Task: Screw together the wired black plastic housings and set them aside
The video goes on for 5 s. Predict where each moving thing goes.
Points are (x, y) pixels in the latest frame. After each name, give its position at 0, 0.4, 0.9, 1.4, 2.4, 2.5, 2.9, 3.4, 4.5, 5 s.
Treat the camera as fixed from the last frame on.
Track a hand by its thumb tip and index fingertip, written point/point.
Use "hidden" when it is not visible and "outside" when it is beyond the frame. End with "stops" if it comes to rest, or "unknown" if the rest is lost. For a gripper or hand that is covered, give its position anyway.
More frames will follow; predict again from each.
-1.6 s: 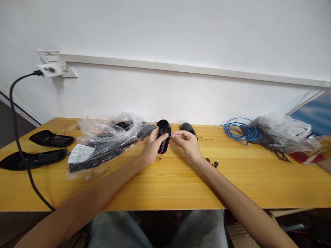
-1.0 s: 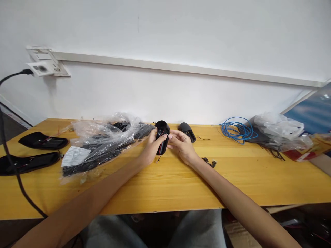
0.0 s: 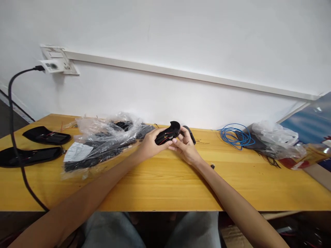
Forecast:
wired black plastic housing: (168, 133) (166, 138) (169, 142) (169, 141) (168, 142) (168, 142) (168, 143) (170, 144) (172, 139) (172, 136)
left hand: (171, 143)/(170, 130) (163, 147)/(168, 133) (166, 149)/(171, 136) (166, 149)/(171, 135) (167, 149)/(170, 137) (166, 149)/(170, 138) (166, 149)/(171, 139) (167, 150)/(172, 138) (169, 144)/(170, 135) (172, 143)/(171, 133)
right hand: (172, 140)/(177, 129) (171, 150)/(176, 126) (171, 150)/(173, 128) (171, 150)/(173, 129) (171, 151)/(173, 130) (171, 151)/(172, 130) (172, 152)/(174, 129) (172, 153)/(175, 133) (175, 144)/(177, 133) (175, 142)/(175, 131)

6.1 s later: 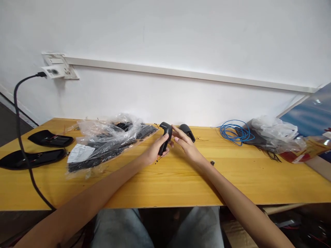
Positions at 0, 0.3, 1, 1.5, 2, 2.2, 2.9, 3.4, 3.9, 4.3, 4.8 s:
wired black plastic housing: (165, 137) (165, 137) (209, 126) (217, 137) (224, 145) stops
wired black plastic housing: (187, 132) (187, 132) (187, 132) (187, 132) (170, 132) (163, 136) (167, 137) stops
left hand: (169, 134)/(172, 144) (164, 128)/(174, 140) (162, 130)/(172, 135) (161, 129)/(171, 139) (168, 133)/(171, 133) (168, 134)/(169, 134) (170, 143)/(169, 132) stops
right hand: (173, 137)/(170, 124) (173, 136)/(169, 125) (204, 127)/(208, 116) (200, 134)/(204, 127) (176, 131)/(170, 128) (169, 137)/(165, 132) (169, 137)/(172, 138) stops

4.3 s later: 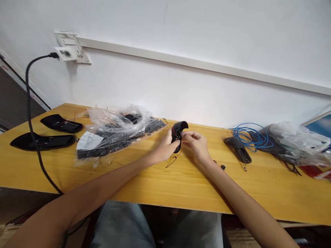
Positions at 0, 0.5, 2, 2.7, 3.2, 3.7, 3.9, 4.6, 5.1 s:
wired black plastic housing: (178, 135) (179, 135) (171, 134) (170, 135) (169, 136) (170, 136) (171, 136) stops
small black plastic piece: hidden hidden hidden hidden (185, 129) (182, 132) (183, 132) (181, 135) hidden
left hand: (180, 140)/(179, 128) (180, 140)/(180, 128) (178, 131)/(175, 130) (174, 132)/(175, 132) (173, 130)/(173, 134) (177, 131)/(174, 134) (179, 132)/(174, 133) (180, 133)/(175, 129) (182, 133)/(175, 125)
right hand: (181, 134)/(182, 135) (182, 134)/(182, 135) (194, 123)/(193, 126) (207, 162)/(206, 164) (187, 129)/(184, 126) (183, 130)/(183, 130) (184, 132)/(182, 132) (180, 132)/(179, 135) (182, 133)/(180, 127)

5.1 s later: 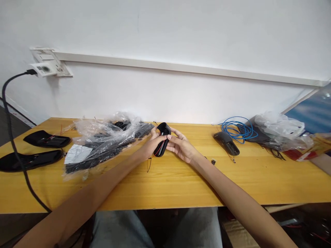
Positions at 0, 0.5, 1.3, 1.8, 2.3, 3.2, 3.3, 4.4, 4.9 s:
wired black plastic housing: (162, 139) (166, 136) (169, 141) (171, 141) (171, 136) (172, 136) (172, 136) (171, 136) (170, 141)
left hand: (169, 135)/(163, 127) (167, 147)/(168, 131) (165, 150)/(172, 137) (166, 149)/(172, 136) (167, 142)/(167, 132) (168, 145)/(168, 129) (168, 144)/(169, 129) (172, 145)/(173, 133) (166, 151)/(172, 135)
right hand: (168, 135)/(168, 129) (171, 145)/(175, 123) (171, 151)/(171, 128) (171, 152)/(174, 131) (171, 141)/(174, 131) (172, 143)/(173, 129) (172, 143)/(173, 129) (174, 144)/(174, 125) (173, 155)/(176, 130)

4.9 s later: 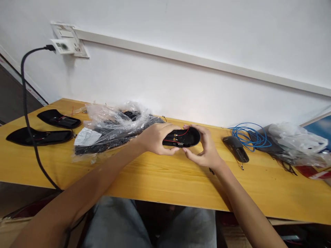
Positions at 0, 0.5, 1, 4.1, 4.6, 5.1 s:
wired black plastic housing: (182, 137) (190, 146) (186, 134) (288, 171) (296, 175) (296, 175)
left hand: (177, 147)/(185, 131) (181, 157)/(191, 140) (186, 143)/(185, 135) unknown
right hand: (183, 152)/(190, 126) (186, 159)/(197, 135) (189, 139)/(195, 119) (263, 156)/(285, 153) (260, 154)/(287, 148) (201, 138)/(209, 123)

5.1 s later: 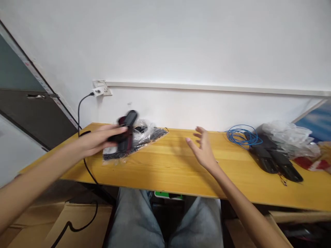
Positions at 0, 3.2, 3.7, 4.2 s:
right hand: (188, 138)/(197, 127) (188, 135)/(197, 128) (217, 135)/(228, 130) (202, 139)/(210, 133)

